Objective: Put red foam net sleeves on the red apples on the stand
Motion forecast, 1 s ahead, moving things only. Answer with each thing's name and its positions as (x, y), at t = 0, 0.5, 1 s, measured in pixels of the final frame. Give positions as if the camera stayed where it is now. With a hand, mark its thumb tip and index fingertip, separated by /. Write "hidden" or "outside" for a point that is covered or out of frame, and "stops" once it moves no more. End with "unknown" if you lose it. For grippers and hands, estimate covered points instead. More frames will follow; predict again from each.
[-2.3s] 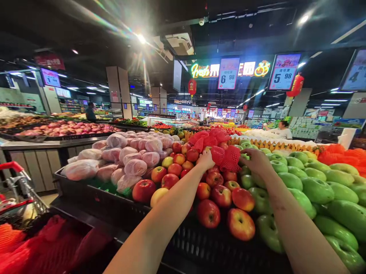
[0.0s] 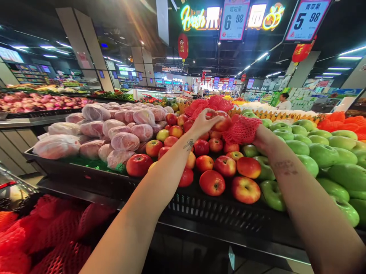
red foam net sleeve: (241, 130) (235, 124) (228, 117)
red apple: (222, 122) (224, 132) (218, 116)
left hand: (221, 118)/(216, 115) (229, 126)/(234, 125) (223, 108)/(221, 111)

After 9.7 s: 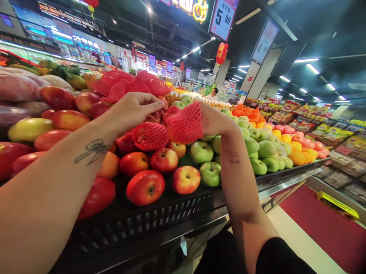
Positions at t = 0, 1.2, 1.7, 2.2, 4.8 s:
red foam net sleeve: (184, 123) (176, 98) (153, 91) (154, 93) (132, 84)
red apple: (156, 114) (163, 92) (145, 92) (147, 88) (129, 88)
left hand: (164, 104)/(164, 110) (170, 91)/(174, 83) (159, 85)/(156, 86) (156, 83)/(153, 78) (99, 57)/(123, 74)
right hand: (183, 131)/(181, 130) (160, 109)/(160, 101) unknown

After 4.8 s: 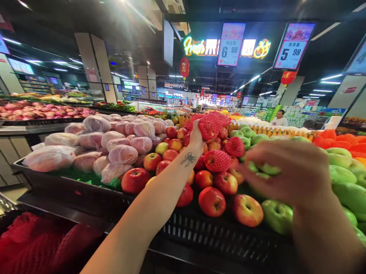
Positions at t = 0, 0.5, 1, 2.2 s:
red foam net sleeve: (210, 126) (214, 127) (213, 128) (239, 137)
red apple: (208, 128) (211, 129) (211, 129) (233, 138)
left hand: (199, 115)/(207, 120) (201, 113)/(208, 119) (204, 113)/(208, 119) (232, 127)/(221, 134)

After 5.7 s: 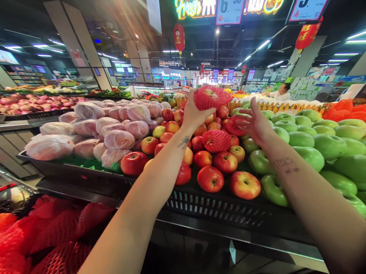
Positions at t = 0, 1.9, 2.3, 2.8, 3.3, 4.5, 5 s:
red foam net sleeve: (212, 97) (214, 122) (215, 123) (215, 122) hidden (213, 124) hidden
red apple: (209, 97) (211, 122) (212, 122) (212, 123) hidden (213, 122) hidden
red foam net sleeve: (217, 141) (245, 147) (239, 146) (239, 148) (241, 121) (220, 95) (229, 103)
red apple: hidden hidden hidden hidden (223, 122) (216, 99) (225, 109)
left hand: (212, 112)/(205, 89) (210, 128)/(212, 113) (213, 124)/(216, 116) (216, 120)/(217, 106) (230, 112)/(228, 112) (208, 92)/(209, 96) (219, 98)/(221, 103)
right hand: (248, 99)/(236, 113) (253, 148)/(248, 147) (249, 148)/(242, 150) (247, 152)/(243, 150) (241, 128)/(232, 124) (245, 100)/(244, 107) (239, 107)/(239, 111)

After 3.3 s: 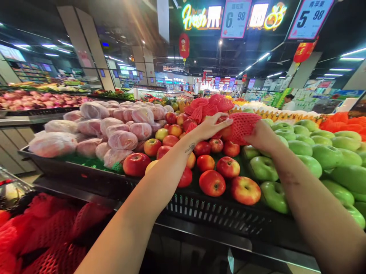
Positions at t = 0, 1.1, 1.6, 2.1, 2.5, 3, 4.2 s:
red foam net sleeve: (242, 128) (224, 102) (232, 111) (232, 118) (232, 126) (230, 124) (233, 120)
red apple: (225, 128) (220, 106) (228, 116) (229, 122) (227, 128) (223, 126) (235, 120)
left hand: (232, 119)/(230, 118) (213, 100)/(213, 103) (222, 105)/(224, 110) unknown
right hand: (243, 134)/(234, 130) (247, 109)/(246, 115) (242, 114)/(241, 118) (240, 112)/(234, 122) (228, 130)/(229, 121) (230, 127)/(236, 116) (251, 104)/(230, 115)

